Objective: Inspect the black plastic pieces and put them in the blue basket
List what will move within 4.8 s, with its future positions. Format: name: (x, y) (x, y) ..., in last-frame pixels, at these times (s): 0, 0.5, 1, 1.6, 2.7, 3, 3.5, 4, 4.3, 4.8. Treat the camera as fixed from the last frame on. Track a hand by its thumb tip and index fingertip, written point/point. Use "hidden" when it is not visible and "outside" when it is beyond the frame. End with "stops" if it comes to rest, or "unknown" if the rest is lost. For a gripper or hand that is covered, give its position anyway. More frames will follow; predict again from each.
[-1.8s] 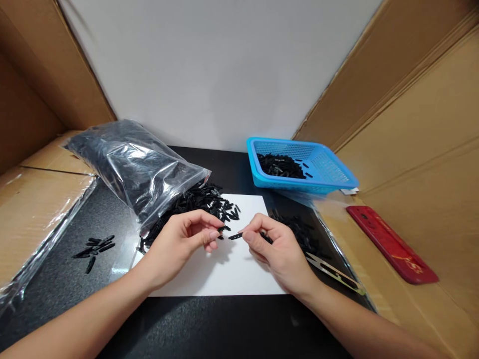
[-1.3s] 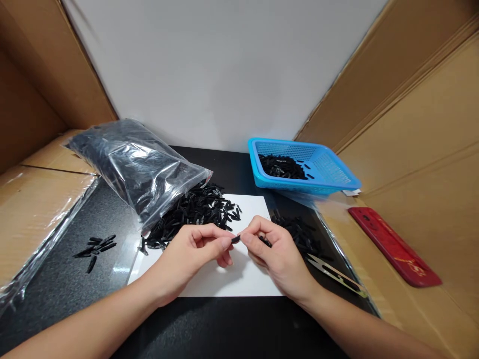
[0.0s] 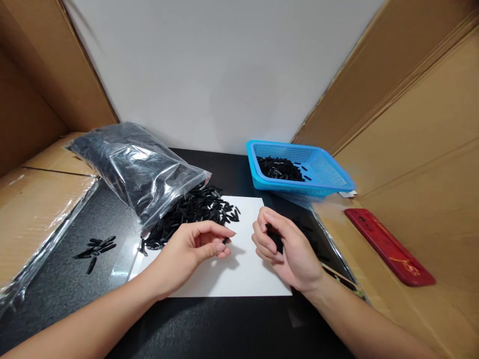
black plastic piece: hidden hidden hidden (225, 229) (234, 239) (238, 236) hidden hidden hidden hidden
black plastic piece: hidden hidden hidden (214, 261) (216, 263) (227, 238) (228, 239) (231, 239) (231, 240) hidden
handful of black plastic pieces: (275, 238) (261, 245) (266, 240) (268, 241) (267, 240) (268, 239) (263, 244) (269, 244) (269, 244) hidden
left hand: (230, 245)/(234, 240) (226, 246)/(227, 219) (215, 232)/(221, 236) (222, 231)/(225, 234) (210, 258)/(211, 263) (225, 239)/(222, 244) (227, 240)/(224, 231) (226, 239)/(232, 247) (229, 243)/(234, 247) (213, 236)/(217, 239)
right hand: (262, 209)/(265, 232) (232, 244)/(225, 238) (237, 233)/(239, 244) (236, 239)/(238, 242) (240, 235)/(237, 241) (244, 232)/(244, 237) (234, 241)/(229, 236) (240, 239)/(232, 239) (240, 240)/(233, 241) (276, 225)/(276, 232)

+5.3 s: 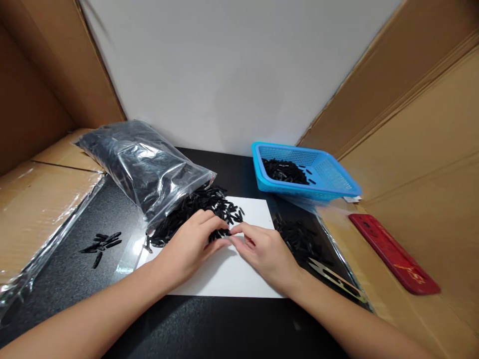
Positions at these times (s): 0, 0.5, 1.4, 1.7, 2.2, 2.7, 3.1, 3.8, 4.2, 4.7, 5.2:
black plastic piece: (225, 234) (236, 240) (236, 241) (235, 242) (233, 242) (241, 241) (240, 242) (238, 245) (236, 246) hidden hidden
handful of black plastic pieces: hidden (271, 247) (274, 253) (273, 259) (269, 251) (280, 249) (277, 249) (273, 250) (274, 251) (276, 238) (256, 242)
left hand: (227, 238)/(228, 234) (245, 258)/(238, 253) (243, 244)/(239, 251) (242, 243)/(240, 249) (229, 229)/(228, 246) unknown
right hand: (233, 237)/(229, 237) (241, 241)/(237, 241) (243, 244)/(240, 247) (243, 246)/(241, 252) (240, 245)/(240, 252) (248, 242)/(243, 240) (246, 244)/(240, 242) (245, 245)/(242, 245) (246, 247)/(242, 248) (266, 222)/(271, 230) (234, 236)/(228, 232)

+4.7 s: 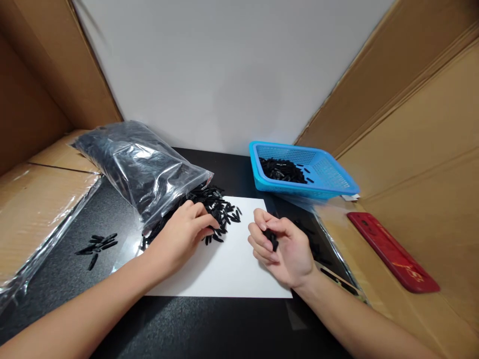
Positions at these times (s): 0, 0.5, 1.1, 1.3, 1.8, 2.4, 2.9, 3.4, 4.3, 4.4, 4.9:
black plastic piece: hidden (225, 233) (230, 239) (231, 239) (231, 239) (231, 242) hidden hidden hidden hidden hidden
black plastic piece: hidden hidden hidden hidden hidden hidden (223, 234) (227, 237) (243, 235) hidden hidden
black plastic piece: hidden hidden hidden hidden hidden hidden hidden hidden (226, 230) (226, 231) (230, 240)
handful of black plastic pieces: (271, 238) (252, 243) (263, 246) (264, 247) (264, 248) (265, 250) (265, 243) (262, 245) (266, 242) (266, 242) (260, 240)
left hand: (212, 226)/(218, 232) (218, 235)/(219, 239) (228, 237)/(227, 237) (227, 237)/(227, 237) (224, 233)/(226, 237) (211, 240)/(211, 249) (221, 229)/(216, 231) (227, 233)/(226, 234) (225, 228)/(227, 230) (226, 228)/(226, 233) (222, 226)/(221, 237)
right hand: (261, 222)/(267, 230) (230, 236)/(225, 233) (236, 239)/(228, 238) (237, 239)/(230, 236) (238, 240)/(229, 239) (237, 243)/(230, 243) (253, 226)/(252, 234) (234, 239)/(227, 233) (246, 226)/(244, 235) (255, 218)/(257, 237) (236, 233)/(233, 240)

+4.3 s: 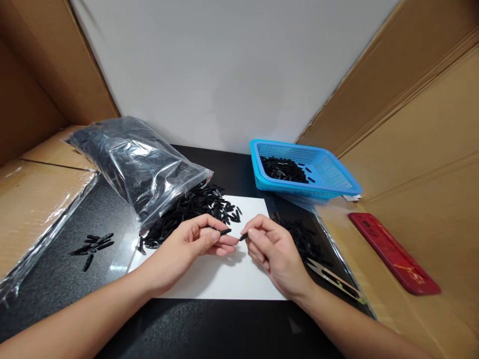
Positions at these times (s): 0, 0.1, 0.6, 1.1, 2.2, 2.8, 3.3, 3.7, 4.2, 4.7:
black plastic piece: (225, 231) (226, 232) (229, 241) (234, 238) hidden hidden hidden hidden hidden hidden
black plastic piece: hidden hidden hidden hidden hidden (221, 243) (221, 238) (223, 242) (229, 241) (230, 239)
left hand: (225, 229)/(227, 232) (226, 230)/(226, 234) (222, 227)/(221, 239) (216, 230)/(218, 231) (226, 230)/(223, 232) (228, 228)/(224, 234) (224, 226)/(220, 229) (226, 230)/(219, 232) (206, 242)/(208, 240) (210, 235)/(209, 243)
right hand: (247, 228)/(245, 237) (256, 219)/(257, 239) (236, 235)/(233, 242) (236, 225)/(242, 239) (233, 238)/(229, 230) (236, 236)/(232, 239) (239, 237)/(238, 240) (239, 235)/(246, 241) (235, 241)/(228, 238) (238, 236)/(231, 241)

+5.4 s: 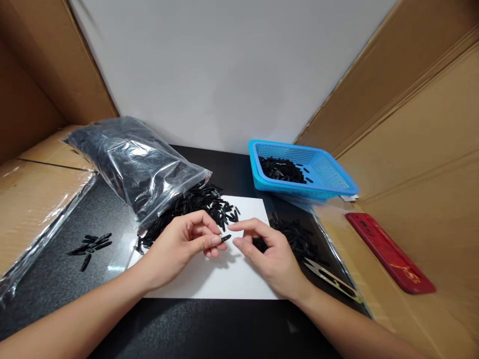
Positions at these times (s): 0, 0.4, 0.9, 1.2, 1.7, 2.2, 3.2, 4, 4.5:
black plastic piece: hidden hidden hidden (217, 233) (222, 239) (225, 240) (239, 240) hidden hidden
black plastic piece: hidden hidden hidden hidden hidden hidden (221, 230) (229, 237) (232, 238)
handful of black plastic pieces: (260, 244) (259, 247) (261, 247) (261, 247) (258, 246) (257, 247) (259, 256) (263, 247) (262, 241)
left hand: (226, 237)/(219, 239) (223, 235)/(220, 239) (201, 235)/(202, 246) (216, 229)/(212, 239) (223, 242)/(231, 221) (222, 243)/(232, 217) (217, 229)/(212, 236) (221, 228)/(218, 235) (222, 231)/(225, 230)
right hand: (235, 237)/(231, 233) (233, 241)/(223, 240) (231, 242)/(225, 243) (247, 227)/(245, 237) (233, 239)/(222, 232) (234, 239)/(225, 239) (241, 230)/(244, 240) (237, 238)/(232, 238) (238, 233)/(243, 244)

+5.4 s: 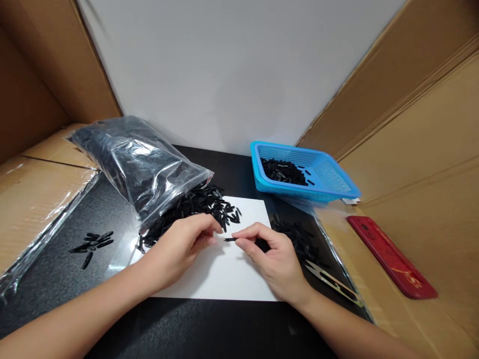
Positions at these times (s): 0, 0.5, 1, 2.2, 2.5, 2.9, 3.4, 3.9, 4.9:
black plastic piece: (230, 239) (228, 251) (232, 250) hidden hidden hidden hidden hidden hidden
black plastic piece: hidden hidden hidden (224, 233) (226, 237) (229, 242) (234, 241) (232, 242) hidden
handful of black plastic pieces: (263, 244) (265, 257) (267, 253) (254, 248) (258, 241) (258, 246) (262, 242) (262, 244) (260, 249)
left hand: (216, 235)/(221, 238) (236, 266)/(229, 261) (229, 248)/(235, 268) (225, 233)/(229, 233) (226, 235)/(227, 229) (224, 239)/(230, 231) (224, 234)/(228, 228) (226, 231)/(225, 227) (228, 234)/(227, 231)
right hand: (237, 238)/(232, 241) (234, 253)/(231, 255) (239, 245)/(236, 250) (243, 224)/(237, 233) (241, 229)/(240, 240) (235, 240)/(230, 242) (239, 237)/(238, 245) (237, 238)/(238, 245) (235, 242)/(228, 241)

